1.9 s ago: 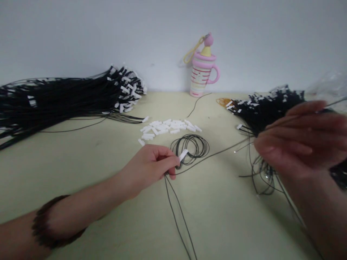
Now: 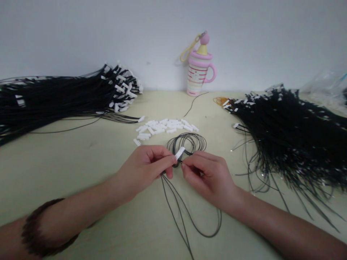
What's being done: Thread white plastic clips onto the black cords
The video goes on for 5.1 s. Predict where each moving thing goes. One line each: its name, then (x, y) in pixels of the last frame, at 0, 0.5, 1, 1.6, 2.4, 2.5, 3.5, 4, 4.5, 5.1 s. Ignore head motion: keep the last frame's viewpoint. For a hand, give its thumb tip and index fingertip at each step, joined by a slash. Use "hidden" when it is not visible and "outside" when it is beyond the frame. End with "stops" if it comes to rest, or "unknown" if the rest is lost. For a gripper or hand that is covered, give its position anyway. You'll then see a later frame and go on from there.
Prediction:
black cord bundle with white clips: (183, 152) (182, 151) (204, 199) (182, 151) (178, 144) stops
left hand: (177, 157)/(173, 173) (175, 156)/(171, 172) (183, 233)/(176, 243) (176, 160)/(172, 172) (171, 148)/(171, 157) (171, 148)/(171, 156) stops
right hand: (187, 168)/(185, 176) (185, 167)/(181, 173) (200, 156)/(192, 151) (174, 193)/(174, 193) (245, 157)/(246, 157) (273, 139)/(273, 131) (287, 120)/(256, 129) (196, 193)/(180, 172) (305, 92)/(300, 98) (189, 167)/(193, 179)

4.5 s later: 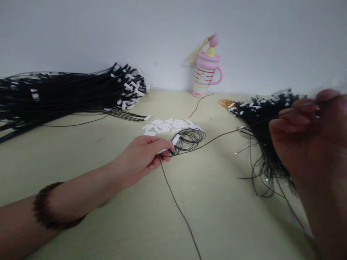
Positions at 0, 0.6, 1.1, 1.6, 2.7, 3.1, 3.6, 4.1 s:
black cord bundle with white clips: (183, 142) (183, 143) (185, 144) (186, 144) (189, 148) (189, 149) (183, 153) (194, 171)
left hand: (175, 144)/(175, 151) (175, 145)/(175, 153) (177, 146)/(176, 155) (178, 147)/(178, 157) (183, 154)/(178, 169) (183, 159)/(180, 170) (176, 151)/(174, 159) (185, 186)/(181, 196)
right hand: (317, 97)/(313, 103) (194, 166)/(197, 179) (194, 164)/(200, 178) (192, 164)/(189, 164) (193, 166)/(188, 169) (192, 166)/(187, 170) (193, 170)/(192, 173) (213, 143)/(209, 133)

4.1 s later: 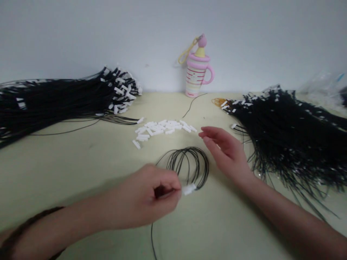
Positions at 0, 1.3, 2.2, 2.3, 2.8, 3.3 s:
black cord bundle with white clips: (186, 172) (172, 141) (178, 150) stops
left hand: (178, 187)/(174, 197) (167, 147)/(168, 155) (173, 156)/(171, 168) (174, 157)/(170, 169) (175, 158)/(169, 172) (175, 158)/(169, 174)
right hand: (204, 143)/(200, 133) (265, 101)/(269, 101) (185, 168)/(179, 171) (186, 168)/(180, 172) (186, 169)/(182, 175) (187, 170)/(183, 176)

